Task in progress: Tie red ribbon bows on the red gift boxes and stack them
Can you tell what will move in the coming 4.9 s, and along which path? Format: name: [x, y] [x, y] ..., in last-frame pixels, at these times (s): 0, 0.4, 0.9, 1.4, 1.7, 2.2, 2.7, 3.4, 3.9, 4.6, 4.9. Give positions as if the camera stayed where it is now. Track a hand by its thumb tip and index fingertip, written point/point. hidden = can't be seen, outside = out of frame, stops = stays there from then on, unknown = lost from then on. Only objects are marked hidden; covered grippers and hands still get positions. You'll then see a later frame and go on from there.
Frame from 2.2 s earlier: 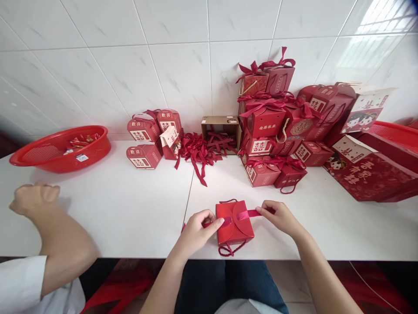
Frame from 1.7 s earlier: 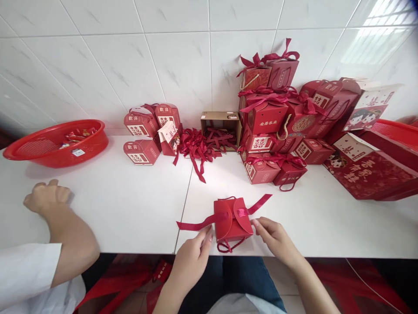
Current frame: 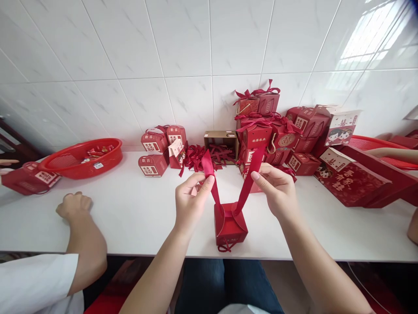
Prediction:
red satin ribbon: [229, 212] [229, 212] [232, 187] [228, 199] [229, 186] [228, 217] [227, 215] [226, 216] [228, 217] [229, 215] [229, 219]
left hand: [214, 179]/[214, 181] [213, 176]/[215, 175] [231, 192]/[215, 160] [220, 192]/[220, 178] [220, 198]/[199, 168] [187, 223]/[187, 220] [219, 216]/[215, 206] [219, 215]/[210, 204] [213, 213]/[206, 227] [217, 215]/[222, 225] [220, 222]/[233, 214]
right hand: [254, 174]/[251, 176] [253, 176]/[251, 177] [234, 191]/[230, 198] [238, 195]/[226, 198] [247, 188]/[239, 183] [279, 218]/[278, 217] [232, 227]/[230, 200] [233, 217]/[230, 200] [241, 216]/[251, 229] [243, 208]/[245, 219] [225, 221]/[227, 225]

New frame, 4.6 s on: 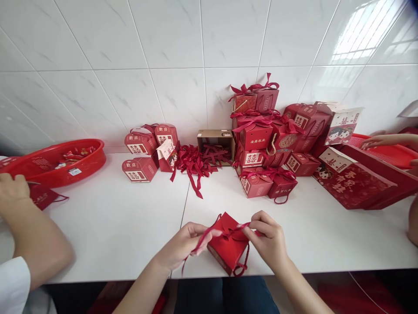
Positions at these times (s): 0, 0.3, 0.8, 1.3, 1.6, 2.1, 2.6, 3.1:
red gift box with rope handles: [228, 243] [227, 245] [225, 248] [225, 247] [223, 246] [220, 246] [218, 244] [214, 244]
red satin ribbon: [227, 232] [228, 236] [225, 242] [223, 241] [223, 241] [220, 240] [218, 237] [213, 236]
left hand: [214, 235]/[220, 245] [217, 241]/[233, 230] [215, 241]/[225, 248] [212, 246]/[217, 249] [212, 237]/[211, 246] [203, 231]/[198, 242] [197, 231]/[198, 228] [192, 244]/[192, 251]
right hand: [244, 224]/[246, 236] [223, 241]/[225, 245] [232, 248]/[234, 249] [233, 247]/[239, 252] [235, 244]/[240, 249] [243, 248]/[246, 255] [240, 250]/[243, 258] [225, 238]/[223, 232]

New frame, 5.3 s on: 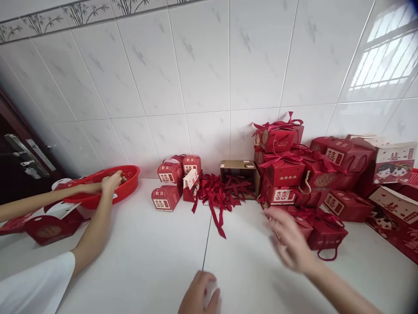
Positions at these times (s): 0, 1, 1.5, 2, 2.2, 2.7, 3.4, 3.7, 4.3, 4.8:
red gift box with cream label: [165, 198] [165, 198] [165, 198] [168, 198] [166, 198] [180, 250] [239, 279] [243, 280] [249, 285] [251, 287]
red satin ribbon: [216, 221] [251, 284] [241, 280] [281, 266] [274, 263] [301, 278] outside outside outside outside
right hand: [277, 232]/[267, 218] outside [349, 246]/[334, 269] [336, 223]/[330, 229] [314, 233]/[311, 239] unknown

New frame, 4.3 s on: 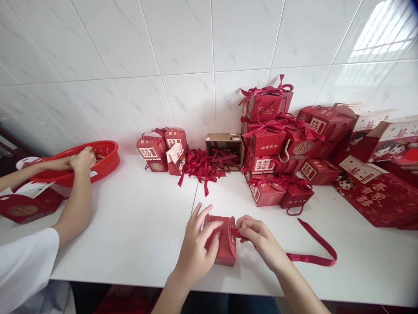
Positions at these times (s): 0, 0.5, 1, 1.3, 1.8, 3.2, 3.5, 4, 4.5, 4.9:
red gift box with cream label: [220, 240] [222, 241] [222, 241] [222, 241] [220, 244] [217, 250] [218, 246] [222, 244] stops
red satin ribbon: [310, 259] [310, 259] [310, 260] [306, 259] [250, 243] [239, 253] [216, 235] [221, 226] [221, 234] [222, 231]
left hand: [214, 233]/[223, 225] [220, 232]/[228, 231] [220, 233]/[227, 227] [219, 228]/[226, 229] [210, 221]/[214, 213] [195, 231]/[197, 232] [181, 237]/[181, 244] [207, 227]/[203, 228] [201, 232]/[193, 245] [200, 260]/[203, 268]
right hand: [239, 228]/[241, 238] [235, 229]/[242, 242] [235, 225]/[242, 237] [232, 226]/[240, 240] [227, 215]/[224, 222] [203, 229]/[207, 240] [228, 219]/[223, 216] [237, 228]/[237, 228] [241, 229]/[251, 240] [247, 245]/[244, 257]

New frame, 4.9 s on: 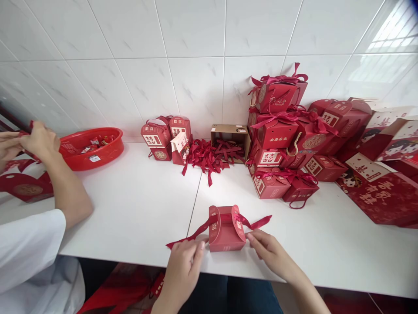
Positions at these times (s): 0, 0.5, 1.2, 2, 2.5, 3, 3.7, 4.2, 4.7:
red gift box with cream label: [226, 229] [226, 229] [226, 236] [226, 250] [226, 246] [227, 243] [226, 231] stops
red satin ribbon: [225, 219] [224, 218] [226, 225] [227, 229] [228, 200] [234, 189] [225, 222] stops
left hand: [204, 244]/[207, 252] [181, 220]/[184, 210] [176, 189]/[180, 184] [218, 177]/[222, 191] [223, 190]/[223, 180] [213, 197]/[220, 185] [201, 221]/[200, 217] [214, 225]/[209, 219] [203, 231]/[199, 240]
right hand: [250, 233]/[246, 244] [257, 221]/[254, 216] [274, 189]/[271, 186] [242, 176]/[237, 175] [244, 198]/[230, 202] [258, 194]/[248, 185] [259, 222]/[250, 214] [237, 222]/[242, 214] [259, 224]/[267, 235]

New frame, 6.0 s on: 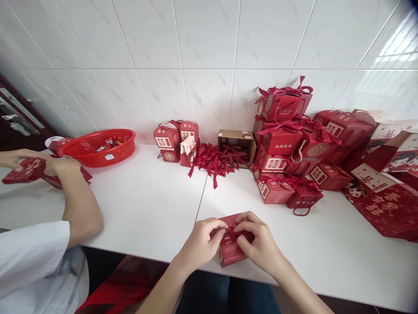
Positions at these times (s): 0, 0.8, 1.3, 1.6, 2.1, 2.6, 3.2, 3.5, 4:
red gift box with cream label: [233, 240] [234, 238] [230, 237] [245, 237] [282, 171] stops
red satin ribbon: [231, 232] [235, 229] [231, 228] [245, 228] [290, 161] stops
red satin ribbon: [215, 179] [215, 179] [215, 179] [215, 179] [215, 179] [215, 178] [225, 198] [231, 224] [222, 192]
left hand: [224, 229]/[231, 233] [221, 216]/[216, 224] [219, 215]/[215, 220] [230, 221]/[230, 218] [220, 231]/[212, 216] [224, 197]/[221, 193] [232, 256]/[227, 261] [189, 218]/[191, 222] [219, 163]/[219, 163]
right hand: [243, 236]/[234, 237] [258, 243]/[252, 242] [249, 254]/[245, 229] [236, 256]/[257, 230] [272, 177]/[297, 164] [256, 214]/[271, 199] [237, 245]/[229, 248] [235, 239]/[235, 245] [237, 204]/[233, 191]

